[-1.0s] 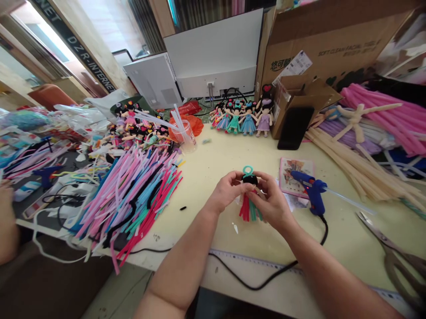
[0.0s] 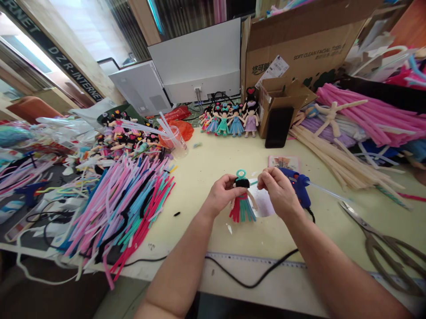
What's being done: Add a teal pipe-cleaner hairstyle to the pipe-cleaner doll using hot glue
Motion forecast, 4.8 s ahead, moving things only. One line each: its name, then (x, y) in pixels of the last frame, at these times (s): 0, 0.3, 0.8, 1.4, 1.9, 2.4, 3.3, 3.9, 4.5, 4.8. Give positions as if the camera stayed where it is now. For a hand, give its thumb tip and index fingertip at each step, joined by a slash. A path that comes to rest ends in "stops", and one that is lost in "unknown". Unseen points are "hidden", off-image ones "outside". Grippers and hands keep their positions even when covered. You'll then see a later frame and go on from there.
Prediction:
left hand: (246, 190)/(241, 181) (244, 188)/(239, 179) (244, 189)/(239, 177) (231, 177)/(230, 175) (234, 179)/(231, 176) (235, 182)/(234, 179) stops
right hand: (263, 172)/(263, 181) (255, 175)/(255, 172) (242, 189)/(242, 177) (239, 193)/(237, 182) (240, 192)/(239, 181) (241, 192)/(239, 180) (237, 193)/(238, 180) (240, 194)/(238, 183) stops

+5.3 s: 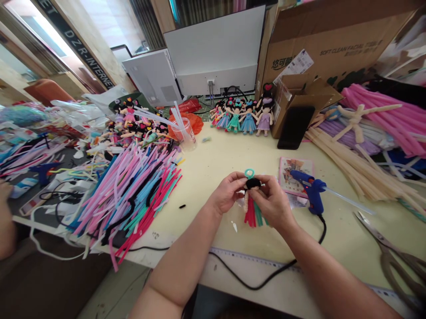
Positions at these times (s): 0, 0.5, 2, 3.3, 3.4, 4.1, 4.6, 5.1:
pipe-cleaner doll with red and teal skirt and teal hair loop: (253, 198) (258, 193) (259, 191) (254, 191) (250, 189) (250, 187) (252, 188) (252, 190)
left hand: (249, 179)/(246, 178) (254, 180)/(254, 176) (267, 191)/(262, 186) (261, 187)/(256, 183) (258, 183)/(251, 180) (247, 182)/(245, 180) (249, 182)/(245, 177) (252, 184)/(246, 184)
right hand: (251, 189)/(253, 179) (254, 184)/(263, 168) (262, 187)/(260, 178) (272, 171)/(261, 174) (264, 176)/(258, 178) (256, 181)/(257, 187) (257, 182)/(255, 185) (252, 185)/(255, 190)

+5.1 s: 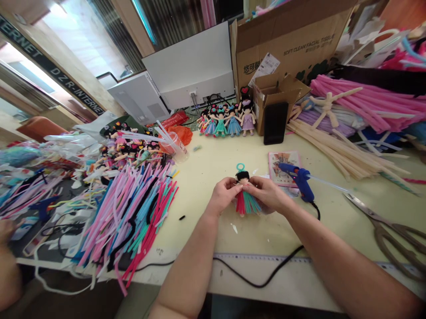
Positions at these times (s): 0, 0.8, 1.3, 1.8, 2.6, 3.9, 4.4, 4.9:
pipe-cleaner doll with red and teal skirt and teal hair loop: (244, 191) (247, 204) (247, 204) (248, 203) (246, 202) hidden hidden (248, 206)
left hand: (243, 185)/(239, 185) (243, 196)/(239, 199) (183, 188)/(184, 186) (153, 193)/(153, 198) (135, 191)/(138, 186) (109, 191)/(110, 193) (89, 196)/(91, 200) (205, 216)/(208, 211)

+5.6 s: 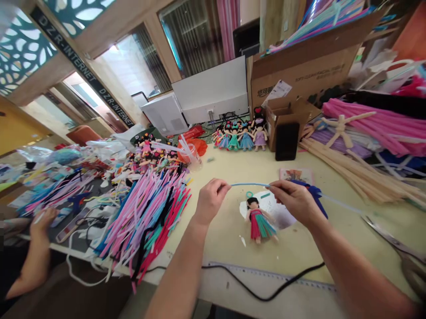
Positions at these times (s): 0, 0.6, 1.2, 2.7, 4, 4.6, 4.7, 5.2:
light blue pipe cleaner: (249, 184) (250, 193) (260, 187) (254, 194) (255, 196) (254, 197) (254, 196) (255, 193)
left hand: (229, 187)/(229, 190) (235, 187)/(232, 191) (225, 183)/(227, 180) (238, 194)/(239, 195) (245, 199)/(246, 199) (246, 199)/(244, 201) (246, 200)/(245, 201) (243, 194)/(241, 197)
right hand: (269, 188)/(267, 191) (261, 196)/(257, 197) (268, 190)/(265, 195) (261, 195)/(259, 200) (263, 197)/(261, 194) (260, 199)/(260, 196) (259, 198)/(259, 197) (262, 194)/(259, 198)

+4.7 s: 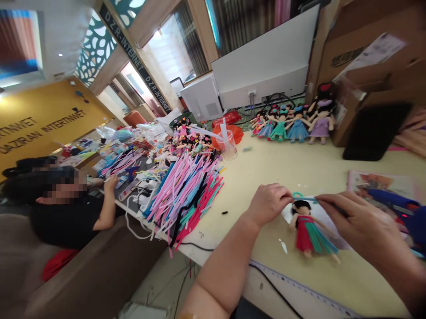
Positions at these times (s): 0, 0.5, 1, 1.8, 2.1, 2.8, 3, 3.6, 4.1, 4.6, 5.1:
light blue pipe cleaner: (308, 198) (313, 195) (310, 192) outside (422, 241) (315, 199) (315, 197) outside outside (417, 239) (409, 235)
left hand: (294, 200)/(291, 201) (295, 194)/(290, 196) (298, 189)/(291, 192) (312, 202)/(306, 206) (315, 208)/(300, 212) (307, 190)/(302, 200) (307, 189)/(304, 196) (315, 206)/(310, 210) (312, 207)/(304, 211) (309, 191)/(302, 197) (316, 194)/(306, 198)
right hand: (321, 203)/(316, 200) (326, 199)/(317, 202) (326, 199)/(310, 194) (325, 200)/(314, 199) (320, 202)/(314, 206) (315, 204)/(309, 207) (326, 200)/(319, 203) (320, 208)/(313, 211) (317, 206)/(316, 210) (316, 201)/(313, 207) (317, 202)/(315, 206)

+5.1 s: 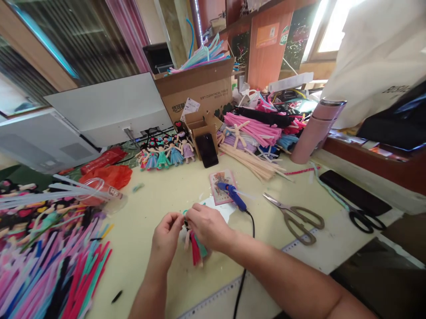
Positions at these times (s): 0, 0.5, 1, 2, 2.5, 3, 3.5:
light blue pipe cleaner: (230, 211) (229, 209) (233, 213) (233, 220) (229, 214) (230, 213) (187, 221)
left hand: (185, 216)/(184, 220) (189, 226)/(187, 232) (186, 222)/(183, 230) (183, 221)/(185, 220) (190, 229)/(190, 232) (187, 227)/(186, 232) (182, 222)/(180, 228)

